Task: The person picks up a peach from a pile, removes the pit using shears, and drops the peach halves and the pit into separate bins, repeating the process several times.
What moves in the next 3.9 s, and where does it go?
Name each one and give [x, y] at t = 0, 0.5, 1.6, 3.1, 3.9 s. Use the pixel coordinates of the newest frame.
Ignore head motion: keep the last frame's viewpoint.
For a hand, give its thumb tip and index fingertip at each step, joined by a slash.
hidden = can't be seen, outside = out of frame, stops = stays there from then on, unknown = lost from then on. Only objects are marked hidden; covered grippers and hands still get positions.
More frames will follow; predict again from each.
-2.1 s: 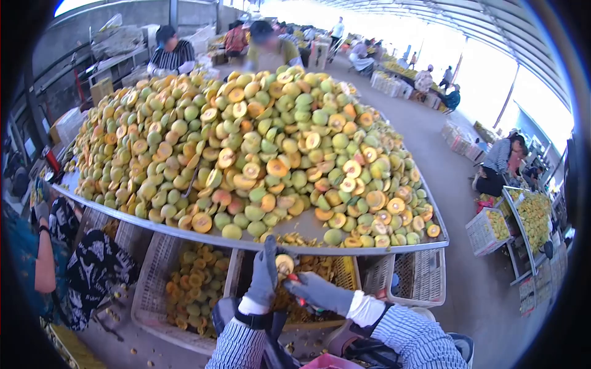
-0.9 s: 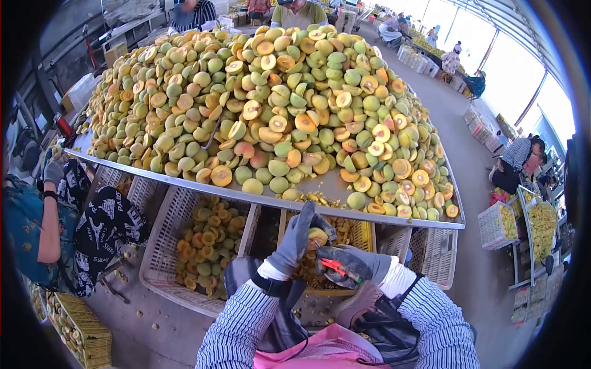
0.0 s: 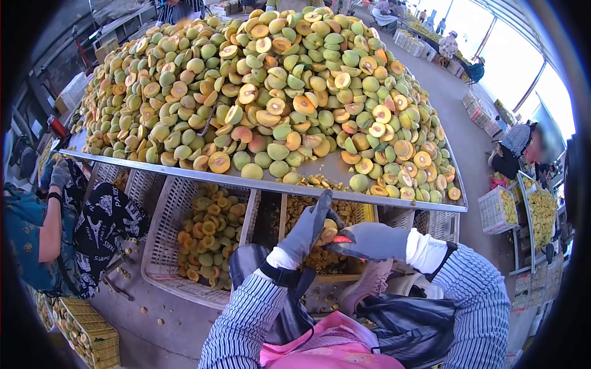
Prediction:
red-handled pitting tool: [341, 240] [346, 229] [361, 223] [355, 192] [332, 211]
yellow peach half: [327, 232] [310, 219] [341, 227] hidden hidden
green-skinned peach half: [359, 183] [359, 183] [359, 183] [313, 184] [314, 204]
left hand: [334, 206]/[338, 222] [303, 209]/[310, 206] [342, 227]/[332, 212] [318, 175]/[325, 173] [319, 192]/[316, 184]
right hand: [337, 250]/[350, 244] [348, 244]/[341, 217] [358, 235]/[361, 213] [346, 197]/[353, 193] [323, 219]/[332, 209]

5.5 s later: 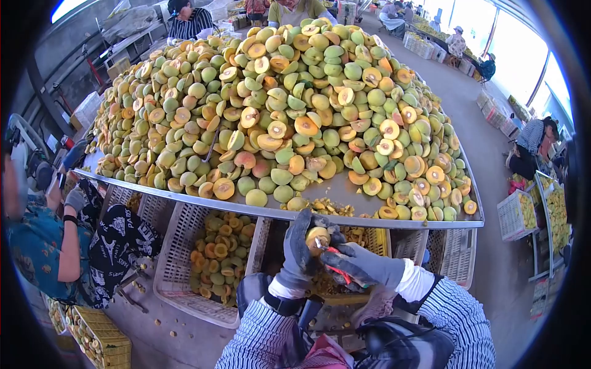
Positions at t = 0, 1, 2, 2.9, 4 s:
red-handled pitting tool: [334, 258] [363, 261] [388, 213] [368, 214] [338, 242]
green-skinned peach half: [318, 240] [333, 229] [303, 261] hidden hidden
orange peach half: [388, 212] [388, 212] hidden [348, 237] [327, 232]
left hand: [324, 232]/[314, 220] [312, 207]/[334, 213] [296, 242]/[296, 233] [351, 221]/[350, 207] [311, 219]/[324, 207]
right hand: [325, 258]/[328, 268] [358, 270]/[360, 269] [381, 226]/[392, 212] [356, 225]/[360, 218] [331, 254]/[338, 241]

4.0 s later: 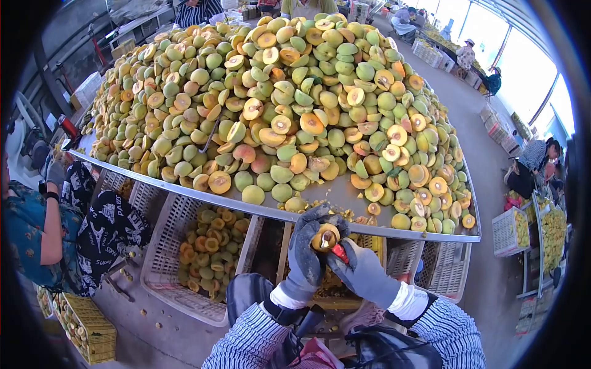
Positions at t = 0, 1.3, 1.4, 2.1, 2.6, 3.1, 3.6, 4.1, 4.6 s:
red-handled pitting tool: [338, 250] [355, 277] [356, 277] [353, 249] [398, 214] [392, 211] [367, 213] [361, 220] [354, 241]
orange peach half: [325, 237] [336, 251] [337, 251] [327, 252] [233, 237] hidden hidden hidden hidden
yellow-orange peach half: [401, 221] [401, 221] [401, 221] [401, 221] [388, 219] [371, 216] [347, 211] [340, 227] [318, 221]
left hand: [313, 224]/[326, 212] [329, 217]/[351, 241] [335, 217]/[354, 244] [331, 230]/[341, 228] [231, 217]/[226, 202] [350, 227]/[353, 223] [338, 217]/[344, 206] [339, 222]/[342, 210] [319, 221]/[318, 209]
right hand: [329, 262]/[338, 249] [348, 262]/[338, 282] [349, 262]/[337, 280] [355, 258]/[364, 243] [397, 225]/[406, 213] [387, 225]/[399, 213] [350, 224]/[352, 212] [348, 232]/[354, 217] [340, 255]/[350, 237]

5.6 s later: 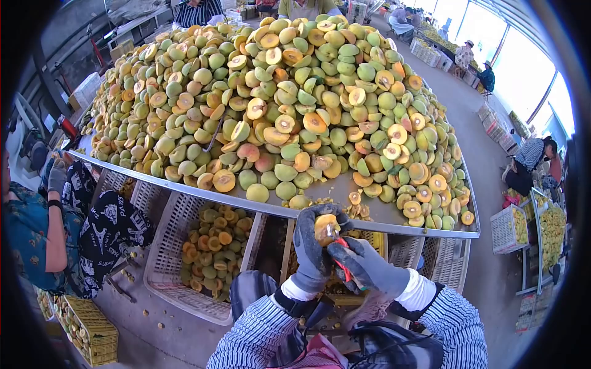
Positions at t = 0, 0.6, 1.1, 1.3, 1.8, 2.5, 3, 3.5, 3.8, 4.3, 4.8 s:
red-handled pitting tool: [341, 251] [351, 266] [349, 257] [352, 264] [376, 253] [358, 269] [368, 261] [410, 204] [376, 230] [357, 250] [349, 254]
yellow-orange peach half: [326, 227] [337, 228] [340, 237] [323, 234] [351, 264] [354, 283] [355, 298] hidden hidden hidden hidden
yellow-orange peach half: [416, 221] [416, 221] [416, 221] [416, 221] [416, 221] [416, 221] [416, 221] [372, 231] [337, 237] [328, 235] [329, 241]
left hand: [325, 220]/[325, 211] [349, 227]/[337, 214] [328, 212]/[343, 220] [308, 207]/[329, 218] [355, 265]/[350, 245] [354, 280]/[354, 268] [353, 294]/[354, 277] [264, 246]/[261, 224] [363, 240]/[364, 230] [345, 230]/[344, 222] [342, 234]/[339, 229]
right hand: [330, 251]/[332, 261] [341, 245]/[337, 264] [338, 268]/[345, 267] [345, 273]/[353, 253] [363, 264]/[367, 253] [366, 273]/[367, 259] [367, 273]/[370, 258] [410, 210]/[416, 204] [373, 243]/[378, 227] [348, 261]/[360, 250] [339, 264]/[346, 259]

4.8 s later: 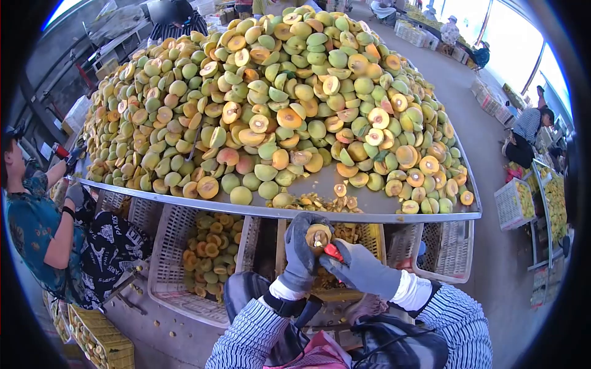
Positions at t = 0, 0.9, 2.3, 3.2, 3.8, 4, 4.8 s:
red-handled pitting tool: [331, 250] [349, 286] [402, 188] [371, 178] [318, 238] [312, 244] [335, 270]
yellow-orange peach half: [319, 236] [327, 260] [224, 253] hidden hidden hidden hidden
yellow-green peach half: hidden hidden hidden [356, 193] [302, 227] [297, 230] [319, 239]
left hand: [322, 229]/[320, 225] [367, 251]/[369, 247] [223, 254]/[205, 234] [324, 210]/[328, 203] [282, 214]/[300, 208] [278, 220]/[291, 213] [316, 230]/[321, 221]
right hand: [321, 261]/[330, 254] [341, 276]/[336, 290] [396, 194]/[405, 178] [355, 194]/[361, 180] [307, 249]/[324, 230] [303, 254]/[315, 241] [328, 251]/[321, 280]

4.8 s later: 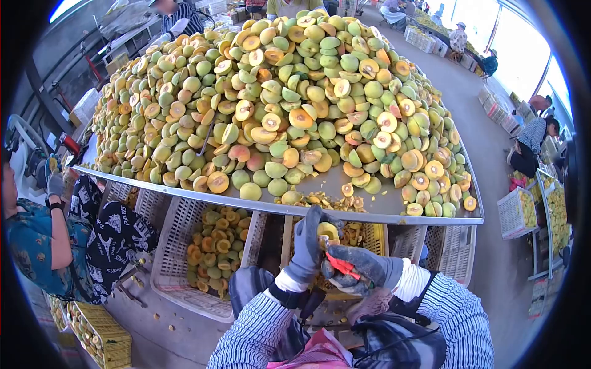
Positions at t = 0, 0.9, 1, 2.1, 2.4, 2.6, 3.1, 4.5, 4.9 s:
red-handled pitting tool: [341, 265] [352, 237] [351, 236] [330, 232] [330, 237] [325, 230] [317, 260] [345, 245] [352, 243]
yellow-green peach half: [415, 209] [415, 209] [415, 209] [317, 216] [308, 213] [313, 217] [309, 228] [329, 257] [315, 255]
left hand: [325, 225]/[329, 217] [324, 221]/[337, 221] [327, 224]/[324, 213] [318, 219]/[324, 208] [321, 216]/[304, 202] [312, 214]/[308, 204] [305, 219]/[307, 215] [318, 247]/[332, 239] [308, 244]/[305, 230]
right hand: [335, 245]/[327, 274] [348, 248]/[358, 232] [350, 246]/[360, 231] [317, 244]/[327, 220] [318, 245]/[331, 233] [314, 239]/[327, 229] [307, 247]/[310, 264] [352, 255]/[356, 240] [345, 256]/[354, 235]

